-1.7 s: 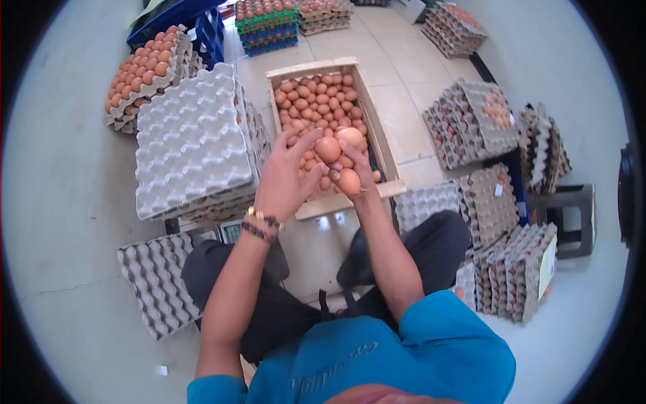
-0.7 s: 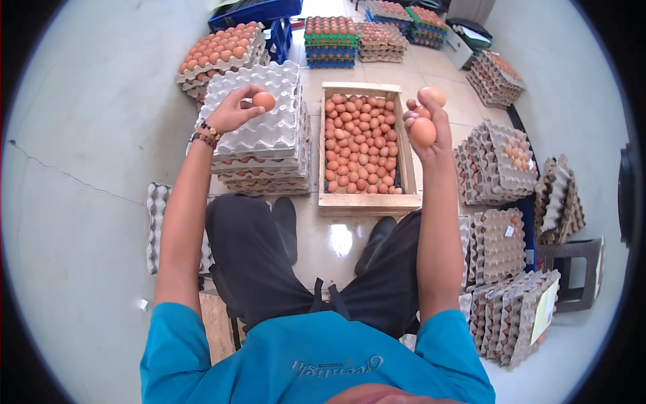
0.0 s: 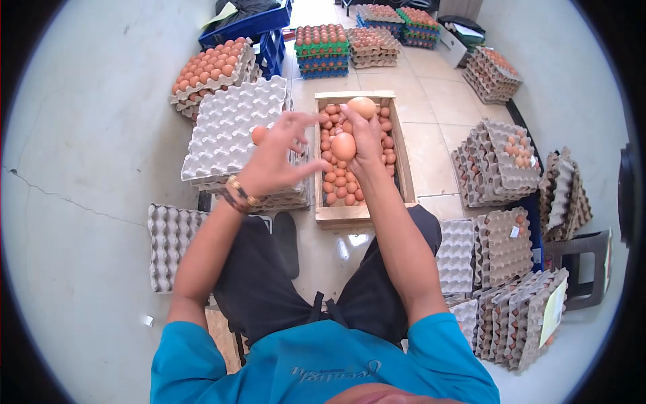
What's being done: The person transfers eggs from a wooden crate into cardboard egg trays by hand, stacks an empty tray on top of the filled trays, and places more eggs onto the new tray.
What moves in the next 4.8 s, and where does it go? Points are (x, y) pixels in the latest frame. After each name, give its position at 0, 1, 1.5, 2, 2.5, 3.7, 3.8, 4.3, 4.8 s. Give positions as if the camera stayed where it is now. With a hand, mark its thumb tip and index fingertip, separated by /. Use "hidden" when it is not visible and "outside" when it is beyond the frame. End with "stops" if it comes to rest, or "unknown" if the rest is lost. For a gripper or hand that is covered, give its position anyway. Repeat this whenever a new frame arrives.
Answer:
pale egg: (361, 108) (348, 114) (378, 116) (370, 121) (344, 124) (455, 324) (452, 321) stops
brown egg: (343, 146) (309, 139) (242, 116) (272, 118) (306, 121) (355, 151) (358, 150) (415, 284) (433, 344)
brown egg: (347, 126) (332, 134) (267, 109) (261, 117) hidden hidden (263, 121) stops
left hand: (319, 161)/(323, 122) (332, 149)/(328, 123) (267, 118)/(263, 100) (260, 120)/(257, 110) (278, 82)/(325, 101) (356, 154)/(364, 137) (358, 155)/(366, 137) (404, 296)/(423, 273) (403, 259)/(417, 248)
right hand: (342, 106)/(349, 106) (340, 111)/(335, 112) (385, 110)/(374, 98) (379, 107)/(364, 103) (348, 114)/(344, 110) (452, 322)/(462, 320) (449, 322)/(460, 320) (422, 307)/(435, 277) (428, 341)/(442, 336)

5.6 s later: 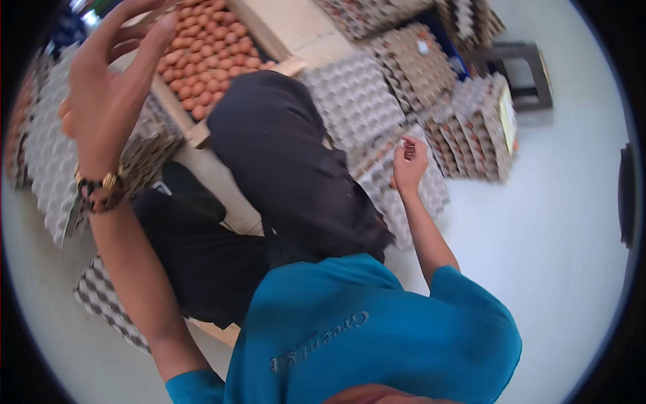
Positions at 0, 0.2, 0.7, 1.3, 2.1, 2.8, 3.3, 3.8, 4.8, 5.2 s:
light brown egg: hidden hidden hidden hidden hidden hidden hidden outside (49, 70) (34, 160)
reddish brown egg: hidden hidden hidden hidden hidden hidden hidden (185, 11) (108, 54) (78, 19)
light brown egg: hidden hidden hidden hidden hidden hidden hidden (208, 4) (169, 17) outside
brown egg: hidden hidden hidden hidden hidden hidden hidden (214, 19) (178, 65) (137, 14)
left hand: (167, 23)/(162, 0) (118, 25)/(120, 11) (63, 54)/(76, 42) unknown
right hand: (401, 147)/(403, 137) (325, 85)/(323, 72) (227, 48)/(227, 35) (189, 38)/(202, 14) (181, 31)/(201, 11) (182, 32)/(200, 11) (194, 29)/(209, 10) (205, 0)/outside outside/(135, 5) outside

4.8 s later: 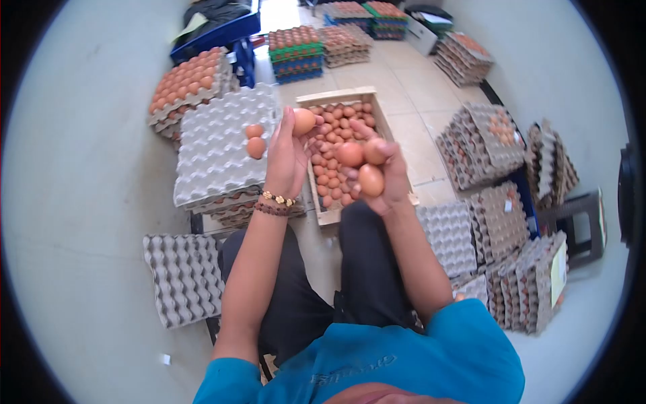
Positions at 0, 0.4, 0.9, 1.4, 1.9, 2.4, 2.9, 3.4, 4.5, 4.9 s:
light brown egg: (302, 121) (215, 140) (226, 147) (237, 154) stops
reddish brown egg: (349, 155) (334, 109) (331, 129) (306, 140) (228, 124) (236, 138) stops
light brown egg: (376, 150) (357, 103) (355, 124) (328, 137) (332, 132) (317, 129) (301, 113) (326, 135) (483, 308) (484, 317)
brown egg: (370, 181) (355, 130) (351, 151) (328, 165) (334, 156) (326, 155) (324, 144) (348, 141) (481, 301) (480, 299)
left hand: (285, 109)/(309, 115) (226, 134)/(212, 136) (240, 139)/(226, 128) (314, 147)/(311, 132) (235, 128)/(226, 115) (314, 134)/(314, 111) (308, 119)/(291, 102) (328, 143)/(320, 120) (337, 134)/(338, 121) (340, 137)/(340, 123)
right hand: (381, 142)/(354, 123) (356, 91)/(336, 95) (363, 111)/(329, 115) (331, 125)/(300, 123) (328, 117)/(319, 129) (337, 109)/(306, 126) (340, 121)/(322, 126) (338, 121)/(335, 125) (483, 299)/(488, 303) (483, 314)/(488, 314)

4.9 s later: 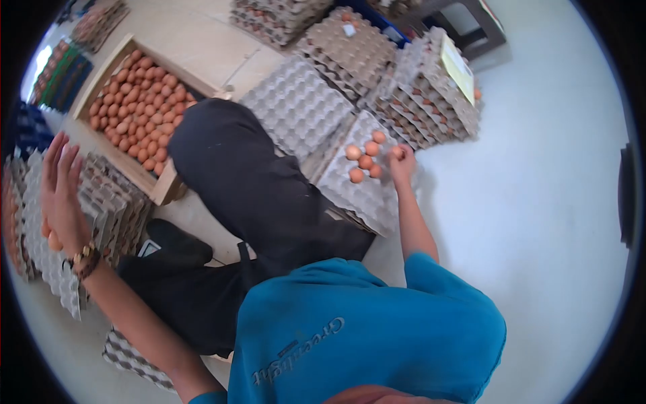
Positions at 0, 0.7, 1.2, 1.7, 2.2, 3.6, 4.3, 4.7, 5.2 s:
light brown egg: hidden hidden hidden hidden hidden hidden (128, 144) (107, 157) (64, 276)
light brown egg: hidden hidden hidden hidden hidden (114, 119) (97, 133) (58, 158) (35, 284)
brown egg: hidden hidden hidden hidden hidden (110, 95) (103, 102) (74, 111) (44, 199)
left hand: (63, 155)/(63, 136) (159, 199)/(149, 186) (140, 200)/(136, 190) (127, 200)/(119, 186) (124, 197)/(122, 181) (56, 139)/(60, 128) (98, 151)/(74, 133) (68, 163)/(46, 152) (46, 278)/(29, 278)
right hand: (393, 150)/(399, 146) (180, 62)/(180, 58) (103, 113)/(112, 88) (100, 118)/(105, 96) (96, 114)/(101, 94) (81, 87)/(81, 105) (86, 85)/(72, 115) (63, 101)/(54, 115) (40, 224)/(32, 198)

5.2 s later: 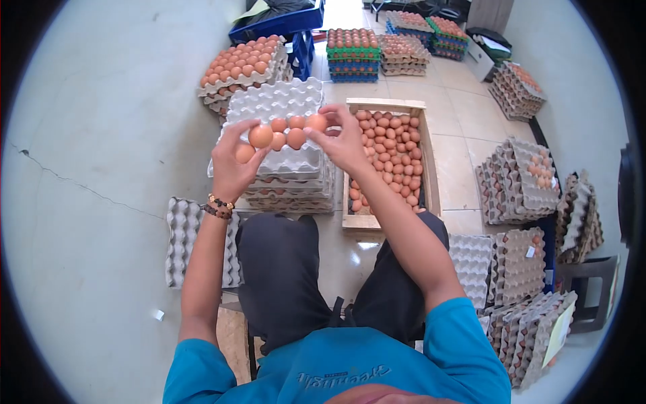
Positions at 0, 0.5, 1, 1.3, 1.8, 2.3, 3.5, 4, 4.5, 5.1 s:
light brown egg: (244, 154) (240, 168) (266, 167) (281, 161) (238, 165) (263, 156) (448, 335) hidden hidden hidden
light brown egg: (260, 135) (250, 151) (275, 152) (296, 145) (253, 155) hidden (255, 158) stops
brown egg: (316, 123) (274, 154) stops
left hand: (267, 149)/(257, 124) (254, 161)/(240, 139) (274, 161)/(268, 143) (293, 157)/(287, 139) (257, 165)/(248, 147) (227, 125)/(267, 122) (398, 173)/(404, 166) (366, 163)/(375, 158) (360, 156)/(366, 148) (355, 154)/(362, 143)
right hand: (309, 132)/(321, 114) (276, 164)/(275, 152) (278, 136)/(266, 140) (303, 126)/(291, 134) (350, 118)/(356, 109) (340, 137)/(341, 131) (443, 338)/(452, 336) (451, 201)/(452, 196) (381, 233)/(391, 217) (373, 236)/(381, 225)

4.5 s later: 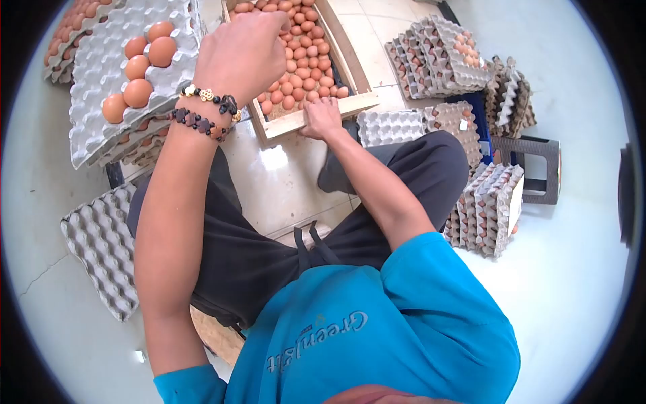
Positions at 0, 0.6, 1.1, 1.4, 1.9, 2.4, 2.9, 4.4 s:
left hand: (271, 38)/(276, 26) (264, 36)/(272, 20) (261, 38)/(266, 26) (269, 38)/(276, 26) (248, 34)/(254, 26) (255, 67)/(260, 60) (285, 83)/(275, 75) (282, 81)/(283, 72)
right hand: (304, 131)/(309, 110) (296, 138)/(300, 122) (298, 163)/(299, 147) (294, 188)/(299, 172) (287, 165)/(301, 163) (308, 85)/(317, 67) (311, 90)/(316, 77) (333, 108)/(309, 103)

